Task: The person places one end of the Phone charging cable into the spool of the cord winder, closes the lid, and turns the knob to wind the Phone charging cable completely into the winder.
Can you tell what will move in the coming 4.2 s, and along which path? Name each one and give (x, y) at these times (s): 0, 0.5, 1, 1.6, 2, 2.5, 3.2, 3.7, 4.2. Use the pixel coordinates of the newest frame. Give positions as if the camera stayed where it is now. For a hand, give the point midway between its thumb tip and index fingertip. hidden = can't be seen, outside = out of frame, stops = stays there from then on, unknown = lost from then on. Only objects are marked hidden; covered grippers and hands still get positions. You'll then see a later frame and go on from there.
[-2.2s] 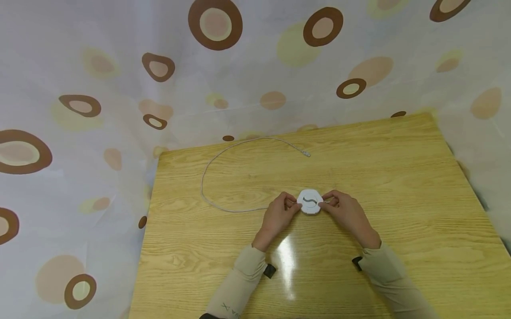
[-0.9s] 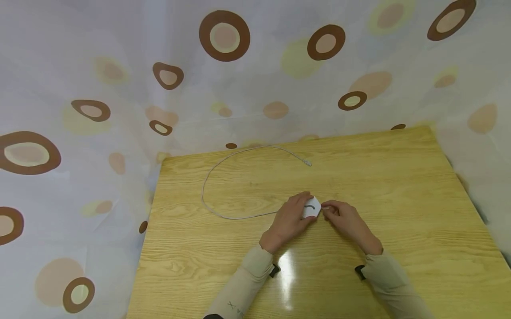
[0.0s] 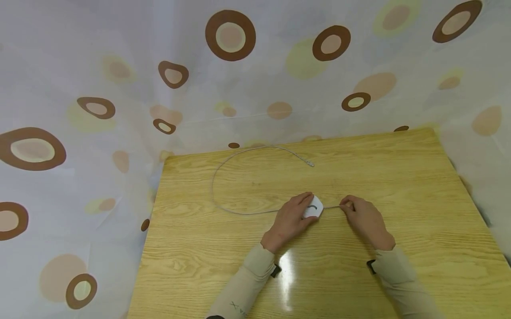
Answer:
light gray phone charging cable: (232, 212) (244, 214) (246, 214) (252, 215) (253, 214) (260, 214) (269, 213) (270, 213) (274, 211)
right hand: (343, 204) (336, 207) (334, 206) (334, 206) (327, 207) (335, 207) (341, 207) (326, 207) (338, 206)

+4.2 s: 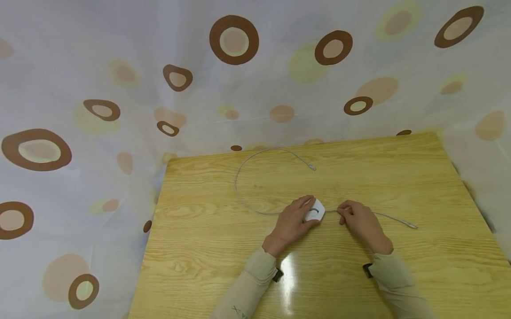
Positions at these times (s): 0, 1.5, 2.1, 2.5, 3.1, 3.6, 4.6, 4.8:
light gray phone charging cable: (275, 214) (327, 211) (331, 210) (330, 211) (329, 210) (331, 212) (333, 213) (335, 215)
right hand: (340, 209) (335, 209) (340, 208) (329, 209) (331, 209) (335, 208) stops

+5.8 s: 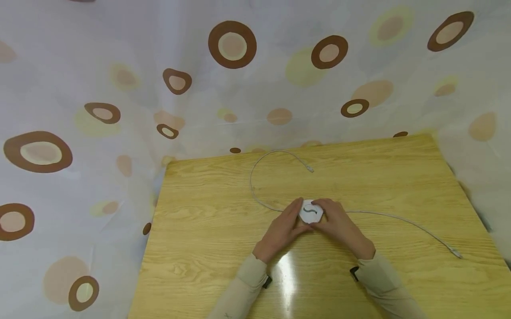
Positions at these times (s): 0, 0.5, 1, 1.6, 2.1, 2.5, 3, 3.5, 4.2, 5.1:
white cord winder: (311, 212) (307, 212) (306, 212) (307, 210) (308, 200) (306, 186) (304, 182) (307, 177) (315, 173) (341, 179)
light gray phone charging cable: (350, 212) (350, 212) (350, 212) (349, 217) (290, 201) (284, 188) (285, 184) (293, 178) (299, 169) (324, 168)
left hand: (310, 210) (308, 210) (308, 210) (307, 210) (295, 204) (294, 201) (309, 201) (321, 191) (302, 183) (280, 186)
right hand: (314, 211) (307, 209) (309, 211) (309, 210) (309, 199) (307, 185) (305, 180) (308, 175) (317, 171) (344, 173)

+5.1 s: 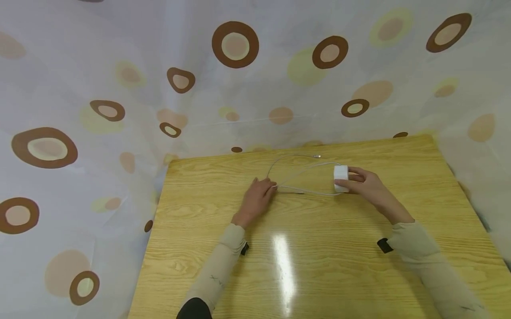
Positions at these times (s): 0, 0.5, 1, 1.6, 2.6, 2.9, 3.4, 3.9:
white cord winder: (341, 178) (357, 178) (372, 178) (374, 181) (385, 177) (386, 177) (394, 175) (389, 180)
light gray phone charging cable: (323, 164) (335, 163) (352, 160) (352, 161) (364, 159) (366, 157) (375, 158) (369, 159)
left hand: (281, 185) (279, 191) (277, 192) (278, 201) (276, 214) (272, 215) (265, 216) (264, 209)
right hand: (344, 173) (360, 172) (372, 172) (369, 173) (383, 167) (384, 166) (394, 164) (387, 169)

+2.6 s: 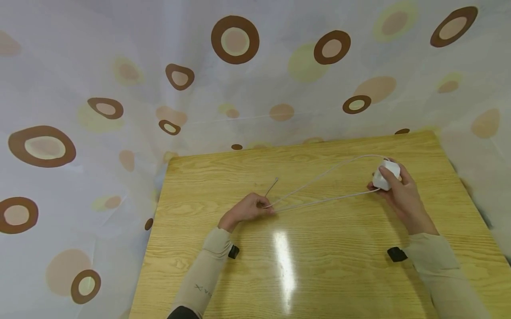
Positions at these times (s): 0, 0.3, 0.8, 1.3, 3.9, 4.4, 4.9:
white cord winder: (386, 175) (388, 175) (396, 172) (390, 177) hidden (387, 198) (389, 199)
light gray phone charging cable: (366, 156) (367, 155) (377, 156) (370, 156) (371, 169) (363, 178) (363, 181)
left hand: (277, 211) (273, 213) (266, 214) (265, 207) (258, 217) (250, 210) (249, 217)
right hand: (385, 164) (386, 164) (396, 161) (389, 166) unknown

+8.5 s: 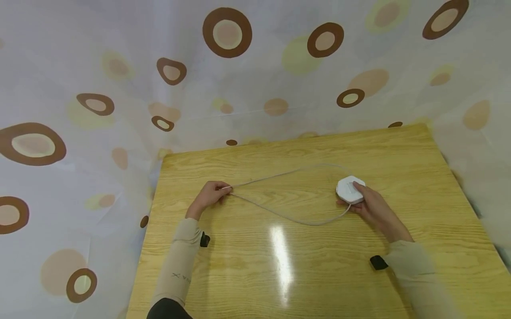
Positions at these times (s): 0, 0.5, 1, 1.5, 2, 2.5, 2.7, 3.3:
white cord winder: (350, 190) (342, 193) (335, 193) (327, 195) (321, 196) (319, 197) stops
light gray phone charging cable: (331, 166) (323, 164) (319, 164) (316, 167) (313, 169) (311, 169) (311, 169) (305, 166)
left hand: (238, 188) (237, 186) (259, 176) (310, 186) (319, 191) (319, 194) (318, 195) (314, 195)
right hand: (352, 182) (346, 189) (345, 191) (337, 193) (330, 192) (325, 193) (326, 192) (321, 190)

